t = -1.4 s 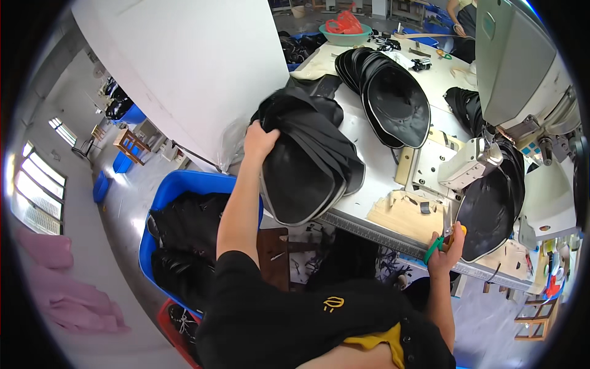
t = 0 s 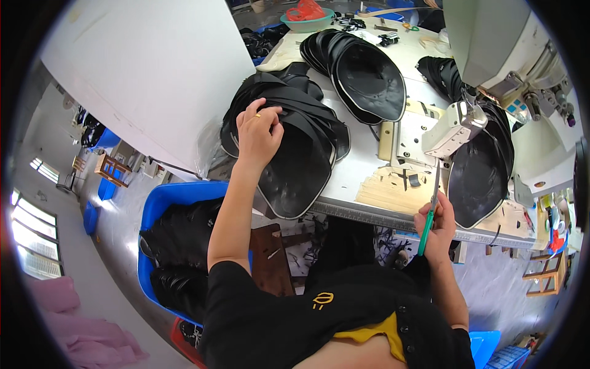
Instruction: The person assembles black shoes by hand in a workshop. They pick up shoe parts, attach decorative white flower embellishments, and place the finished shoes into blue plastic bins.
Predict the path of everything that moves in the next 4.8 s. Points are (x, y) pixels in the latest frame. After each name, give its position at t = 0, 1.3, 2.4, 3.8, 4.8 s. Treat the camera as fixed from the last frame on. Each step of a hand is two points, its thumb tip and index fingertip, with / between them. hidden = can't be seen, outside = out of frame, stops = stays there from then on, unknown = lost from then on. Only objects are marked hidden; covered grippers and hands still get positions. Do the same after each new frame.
scissors with green and yellow handles: (431, 212) (499, 197) (518, 180) (418, 174) (418, 174)
black shoe upper: (293, 170) (438, 219) (476, 179) stops
small bunch of black shoe uppers with flowers: hidden hidden hidden (285, 144) (267, 180)
thick bunch of black shoe uppers with flowers: hidden hidden hidden (280, 153) (253, 180)
left hand: (278, 120)/(276, 118) (410, 217)/(412, 189) (448, 178)/(448, 156) (241, 110)/(253, 102) (263, 222)/(286, 155)
right hand: (415, 217)/(433, 190) (489, 191)/(508, 184) (512, 178)/(527, 165) (301, 131)/(301, 104) (295, 217)/(307, 188)

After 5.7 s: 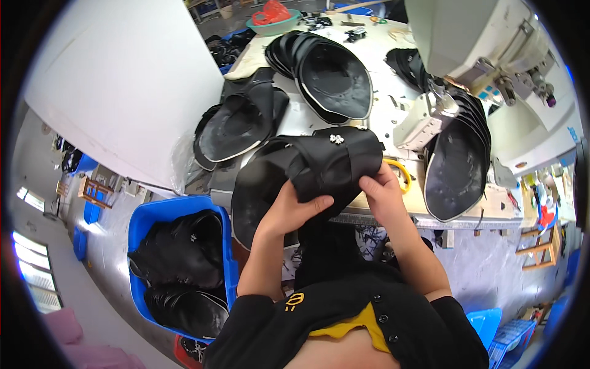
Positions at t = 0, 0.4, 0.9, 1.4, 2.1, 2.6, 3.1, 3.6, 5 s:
small bunch of black shoe uppers with flowers: (339, 161) (347, 164) (328, 157) (323, 160) (450, 202) (466, 154) (463, 148) (458, 160) (461, 162)
thick bunch of black shoe uppers with flowers: (277, 189) (286, 193) (266, 202) (251, 213) (253, 211) (257, 208) (288, 192) (306, 175) (334, 197)
left hand: (333, 199)/(326, 172) (333, 198)/(327, 176) (254, 205)/(260, 185) (223, 222)/(244, 198) (219, 211)/(241, 189) (234, 214)/(251, 192) (285, 202)/(284, 173) (291, 158)/(306, 139) (330, 217)/(348, 191)
right hand: (362, 181)/(359, 160) (372, 166)/(369, 151) (362, 127)/(373, 114) (350, 158)/(377, 128) (483, 161)/(479, 158) (477, 105)/(480, 99) (471, 103)/(476, 95) (471, 133)/(479, 102) (382, 195)/(365, 163)

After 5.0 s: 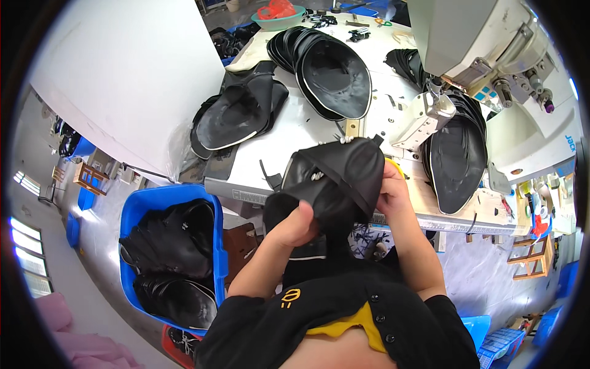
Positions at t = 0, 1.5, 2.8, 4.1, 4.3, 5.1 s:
thick bunch of black shoe uppers with flowers: (327, 189) (299, 174) (295, 168) (304, 166) (302, 168) (289, 170)
black shoe upper with white flowers: hidden hidden (269, 181) (269, 176) (273, 177) (261, 190)
left hand: (322, 208)/(342, 185) (289, 152)/(302, 144) (272, 124)/(288, 127) (268, 123)/(288, 135) (271, 123)/(295, 130) (239, 165)/(244, 155)
right hand: (376, 190)/(360, 158) (321, 153)/(320, 140) (309, 147)/(312, 127) (308, 174)/(319, 142) (286, 201)/(291, 163) (304, 177)/(300, 160)

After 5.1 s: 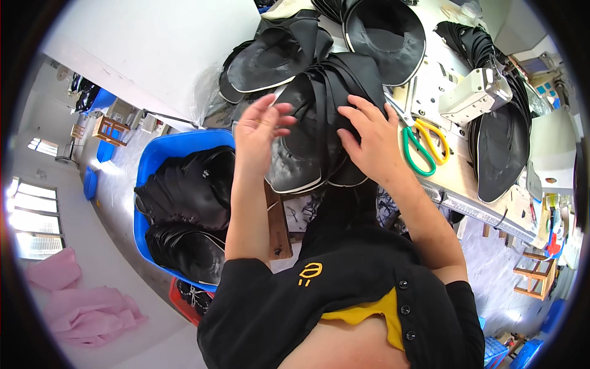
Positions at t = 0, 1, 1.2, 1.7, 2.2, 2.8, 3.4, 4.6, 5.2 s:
thick bunch of black shoe uppers with flowers: (332, 120) (354, 116) (416, 147) (493, 224) (496, 220) (498, 169) (498, 150) (499, 162) (499, 162)
black shoe upper with white flowers: (297, 138) (223, 110) (241, 85) (384, 55) (384, 45) (387, 41) stops
black shoe upper with a row of ornaments: hidden hidden hidden (275, 57) (275, 57) (275, 57) (275, 57) (291, 34) (490, 197)
left hand: (275, 108)/(281, 99) (188, 100)/(216, 76) (208, 57)/(242, 32) (413, 16)/(396, 23) (400, 7)/(386, 23) (390, 34)/(383, 27) (392, 93)/(395, 84) (277, 66)/(284, 55) (434, 196)/(442, 178)
right hand: (348, 131)/(345, 111) (395, 109)/(397, 77) (464, 155)/(469, 121) (517, 262)/(523, 244) (523, 242)/(515, 226) (526, 171)/(527, 166) (517, 117)/(524, 111) (517, 143)/(524, 131) (519, 213)/(510, 203)

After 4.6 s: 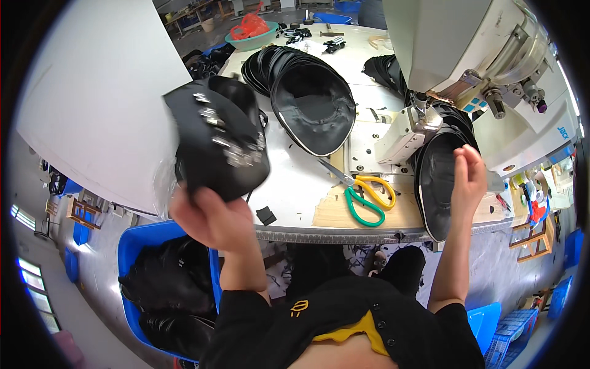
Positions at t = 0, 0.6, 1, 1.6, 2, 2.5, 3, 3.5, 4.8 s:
black shoe upper with a row of ornaments: (219, 137) (447, 216) (442, 190) (440, 171) (455, 154) (451, 154) (443, 177) stops
black shoe upper with white flowers: hidden (217, 149) (217, 149) (217, 149) (217, 149) (217, 149) (231, 135) (244, 176) (333, 214)
long nested stack of black shoe uppers: (452, 124) (452, 124) (452, 124) (441, 124) (422, 103) (413, 84) (428, 105) stops
left hand: (207, 191)/(210, 180) (382, 247)/(384, 230) (420, 245)/(422, 206) (426, 218)/(430, 182) (428, 218)/(433, 184) (404, 215)/(411, 195) (228, 104)/(231, 109) (218, 205)/(234, 176) (333, 239)/(305, 173)
right hand: (458, 159)/(463, 143) (481, 216)/(470, 211) (461, 196)/(470, 184) (450, 129)/(460, 112) (454, 102)/(457, 98) (453, 108)/(454, 101) (453, 146)/(459, 111) (309, 225)/(312, 192) (375, 134)/(355, 133)

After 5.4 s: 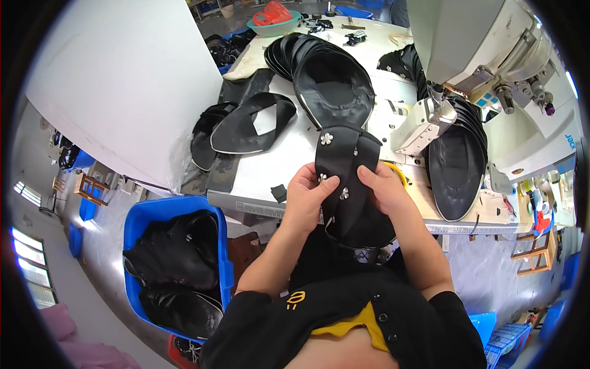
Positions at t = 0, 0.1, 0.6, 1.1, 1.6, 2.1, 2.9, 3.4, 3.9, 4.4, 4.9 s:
black shoe upper with white flowers: (348, 184) (351, 185) (360, 185) (359, 135) (339, 114) (337, 101) (338, 108) stops
black shoe upper with pale edging: hidden hidden (339, 179) (362, 142) (346, 118) (346, 104) (350, 134) (425, 226) (454, 162) (456, 182) (456, 188)
left hand: (337, 177)/(330, 164) (341, 177)/(333, 161) (326, 157)/(337, 145) (356, 190)/(328, 142) (343, 147)/(338, 132) (334, 140)/(331, 131) (334, 172)/(328, 148) (385, 239)/(389, 214) (430, 202)/(426, 168) (429, 207)/(429, 179) (268, 147)/(257, 133)
right hand: (359, 168)/(348, 157) (360, 159)/(350, 149) (393, 139)/(356, 150) (360, 98)/(353, 95) (310, 69)/(324, 75) (307, 75)/(330, 64) (394, 138)/(377, 132) (458, 231)/(460, 210) (474, 162)/(483, 156) (463, 189)/(479, 178) (476, 192)/(487, 185)

